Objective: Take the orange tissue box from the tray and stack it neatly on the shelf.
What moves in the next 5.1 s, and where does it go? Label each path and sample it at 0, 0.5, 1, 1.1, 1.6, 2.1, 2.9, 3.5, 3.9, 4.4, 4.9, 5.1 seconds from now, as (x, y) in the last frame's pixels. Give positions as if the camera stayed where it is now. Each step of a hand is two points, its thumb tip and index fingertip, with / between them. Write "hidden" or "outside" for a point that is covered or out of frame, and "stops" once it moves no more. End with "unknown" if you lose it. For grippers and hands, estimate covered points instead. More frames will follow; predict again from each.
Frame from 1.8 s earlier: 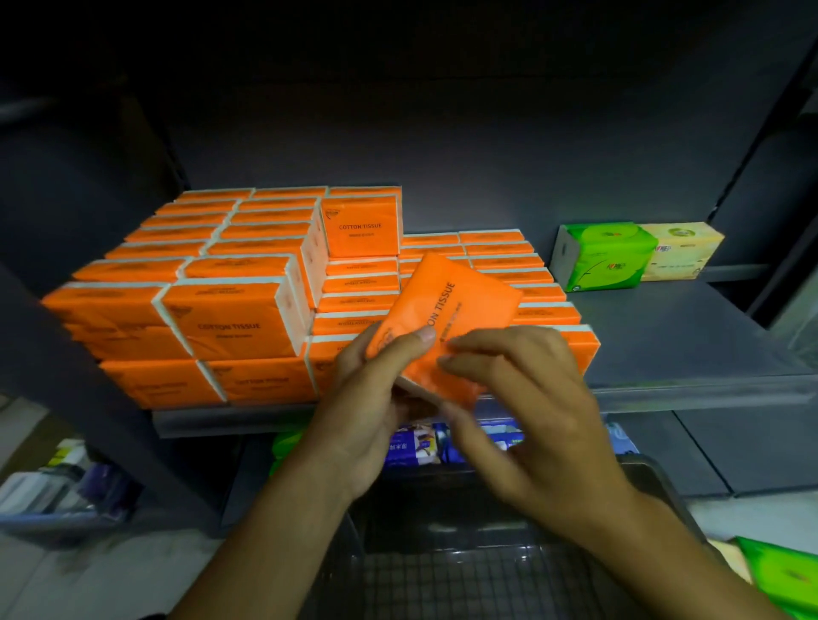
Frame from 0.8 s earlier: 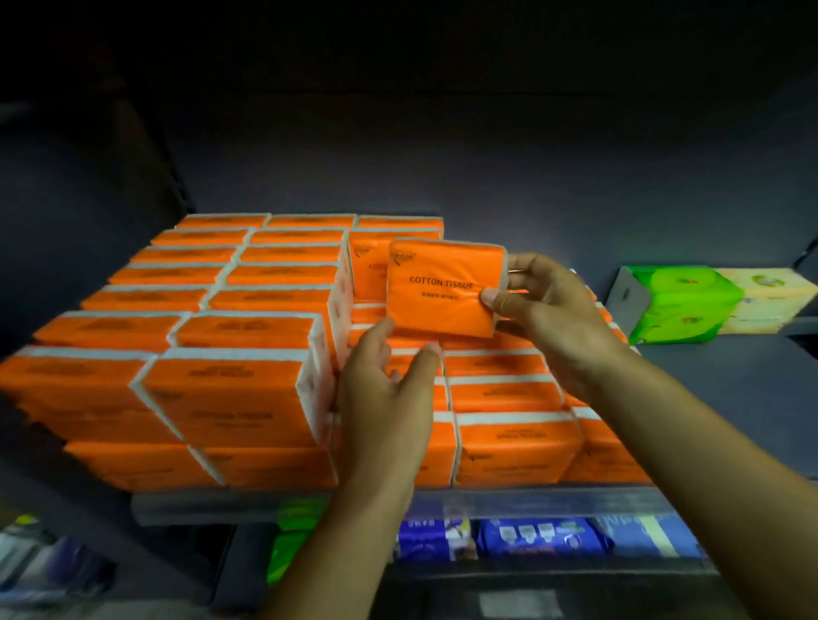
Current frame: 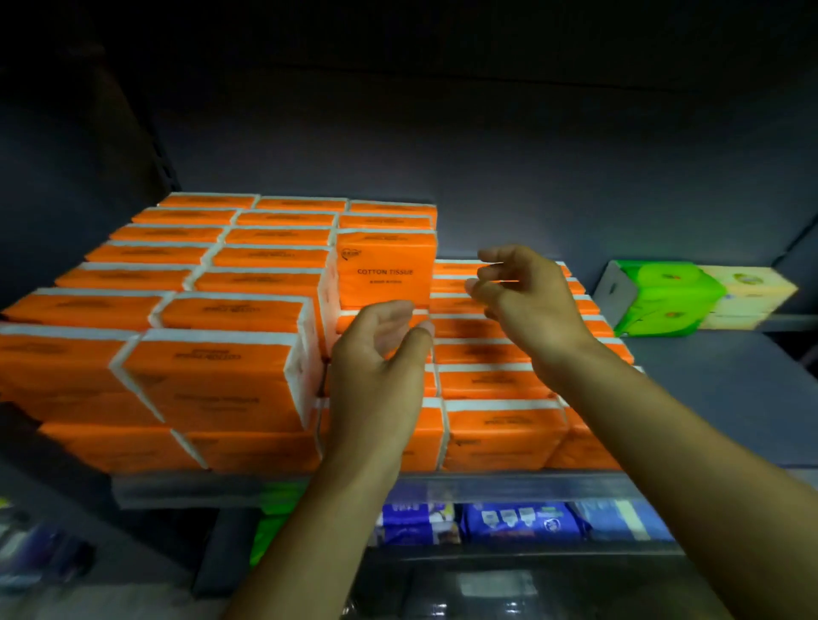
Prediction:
orange tissue pack: hidden outside outside outside outside outside (444, 353) (424, 293) (408, 269) (393, 293) (373, 279) (373, 279)
left hand: (432, 322)/(425, 306) (582, 590)/(580, 577) outside outside outside outside (398, 410)/(379, 341) (393, 337)/(375, 312) (385, 327)/(380, 320) (387, 328)/(393, 323) (475, 433)/(487, 429) (571, 608)/(580, 602)
right hand: (475, 285)/(481, 259) (613, 578)/(617, 567) outside outside outside outside (521, 424)/(502, 379) (466, 299)/(477, 262) (436, 266)/(445, 245) (426, 299)/(448, 267) (619, 532)/(622, 526) outside

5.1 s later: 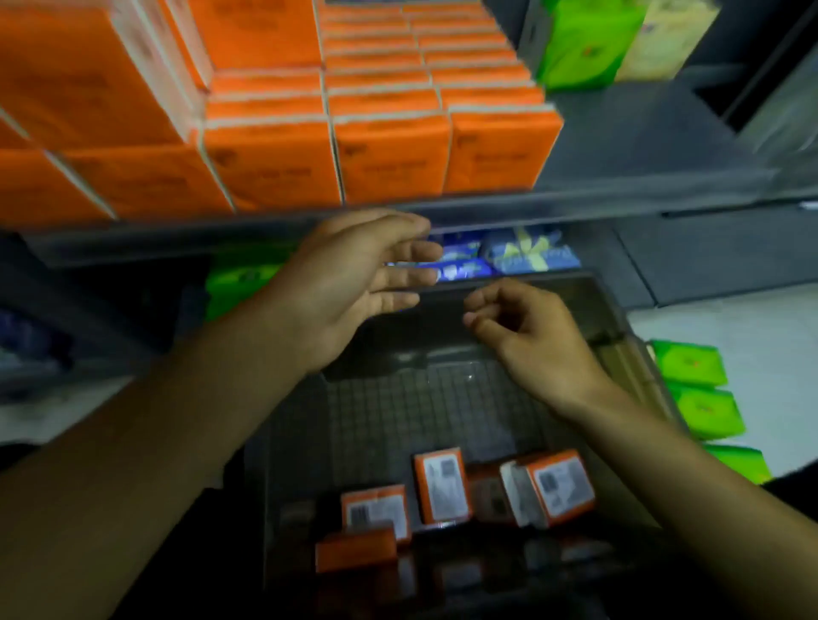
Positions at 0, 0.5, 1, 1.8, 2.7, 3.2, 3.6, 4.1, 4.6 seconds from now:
orange tissue pack: (357, 550) (357, 550) (349, 548) (389, 475) (363, 113) (284, 42) (313, 6) (249, 6) (252, 19)
left hand: (424, 225)/(435, 226) (416, 433)/(413, 432) (389, 496)/(380, 484) (378, 478)/(384, 424) (340, 157)/(358, 124) (350, 83)/(346, 58) (264, 29)/outside (283, 30)/outside (286, 30)/outside
right hand: (466, 320)/(468, 316) (392, 516)/(380, 486) (375, 532)/(351, 505) (418, 468)/(398, 436) (406, 104)/(431, 61) (357, 28)/(382, 12) outside (297, 22)/outside (296, 21)/outside

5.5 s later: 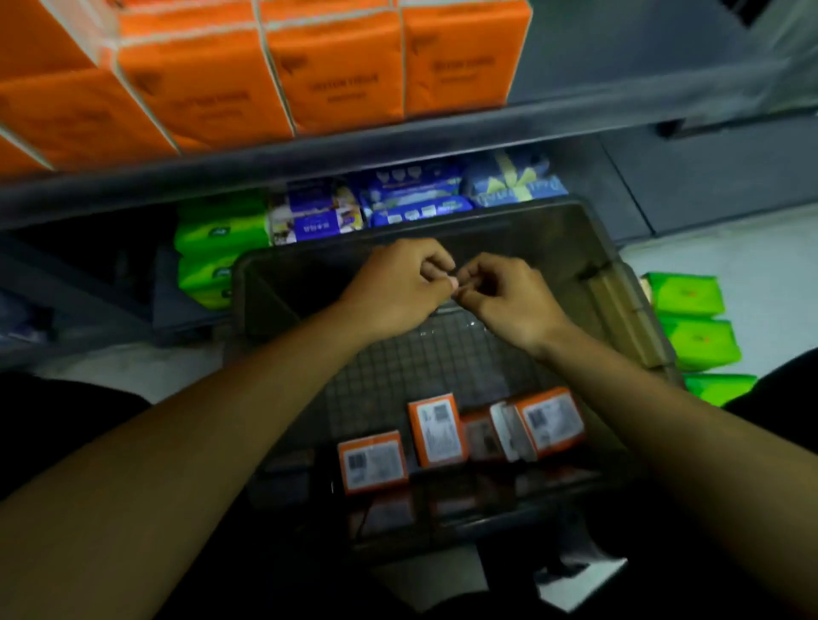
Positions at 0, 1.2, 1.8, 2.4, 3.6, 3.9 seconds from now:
orange tissue pack: (437, 431) (428, 420) (432, 242) (347, 15) outside outside
left hand: (454, 287)/(455, 279) (415, 380)/(410, 375) (416, 244)/(411, 234) (318, 23)/outside outside outside
right hand: (457, 297)/(456, 293) (427, 410)/(432, 377) (404, 310)/(404, 277) (410, 89)/(427, 68) outside outside

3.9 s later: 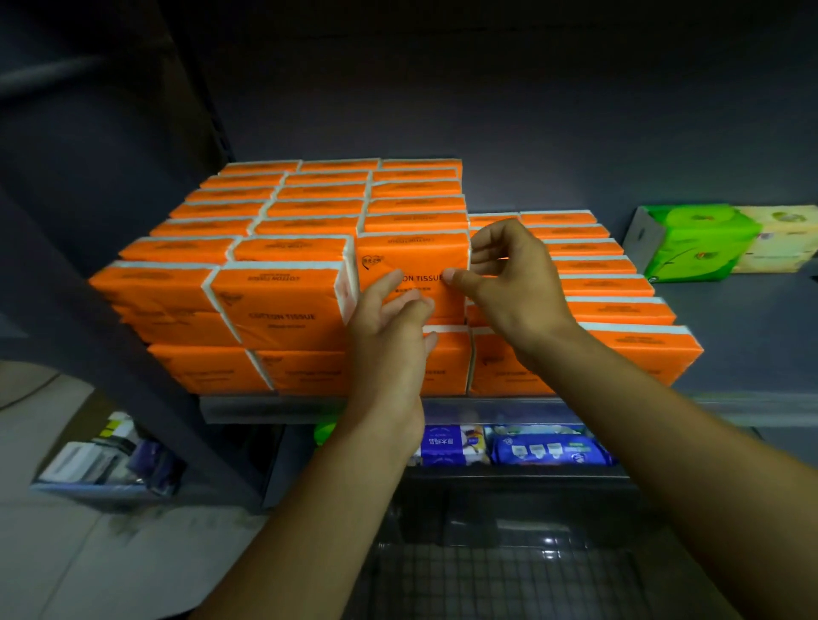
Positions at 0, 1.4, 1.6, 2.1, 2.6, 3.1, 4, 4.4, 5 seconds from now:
orange tissue pack: (413, 277) hidden hidden hidden hidden (402, 255) stops
orange tissue pack: outside outside outside outside outside (627, 528) (577, 379) (571, 330) (401, 297)
left hand: (427, 295)/(404, 264) outside/(627, 617) outside outside outside/(595, 616) (614, 552)/(614, 489) (570, 407)/(558, 359) (528, 357)/(480, 287) (420, 323)/(360, 282)
right hand: (447, 271)/(473, 245) outside outside outside outside/(602, 607) (638, 494)/(626, 483) (614, 413)/(603, 383) (572, 321)/(591, 265) (385, 300)/(386, 251)

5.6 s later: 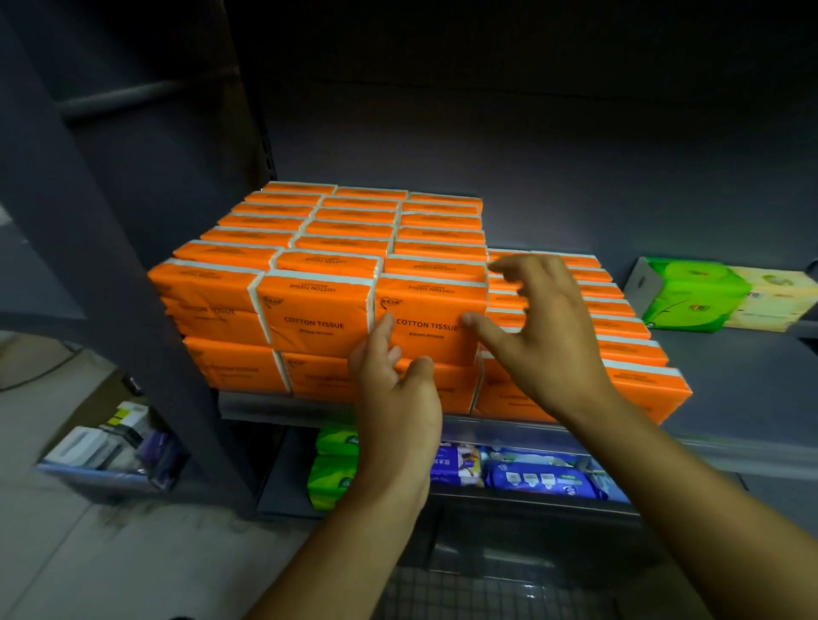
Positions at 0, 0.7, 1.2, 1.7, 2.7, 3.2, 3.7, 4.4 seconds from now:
orange tissue pack: outside outside outside outside outside (627, 571) (619, 452) (617, 385)
left hand: (422, 351)/(392, 304) (493, 398)/(495, 361) (609, 597)/(612, 576) outside (596, 590)/(596, 574) (558, 481)/(553, 486) (553, 434)/(543, 390) (558, 383)/(541, 330)
right hand: (463, 312)/(485, 266) (576, 401)/(589, 404) outside outside outside (632, 594)/(678, 544) (686, 459)/(681, 405) (658, 391)/(645, 350)

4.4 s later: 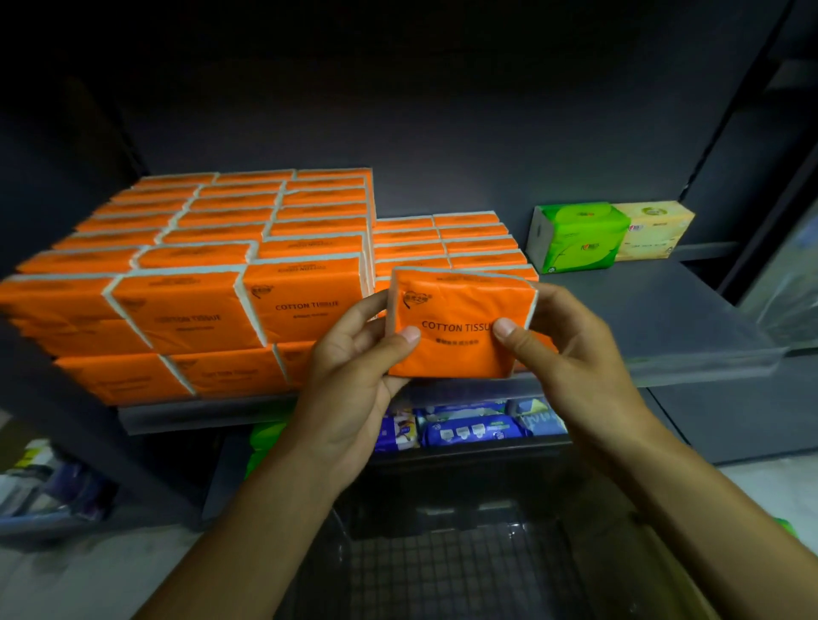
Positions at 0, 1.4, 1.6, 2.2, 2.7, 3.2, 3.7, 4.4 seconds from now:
orange tissue pack: (458, 325) (406, 192) (399, 191) stops
orange tissue pack: outside outside outside outside outside outside outside (476, 523)
left hand: (416, 334)/(406, 287) (377, 175)/(371, 165) (392, 150)/(384, 137) (507, 421)/(510, 410) (427, 580)/(424, 557) outside outside/(409, 607) (441, 468)/(442, 457)
right hand: (502, 324)/(499, 289) (426, 183)/(442, 180) (443, 181)/(462, 166) (538, 434)/(545, 434) (440, 598)/(438, 589) outside outside (503, 527)/(500, 505)

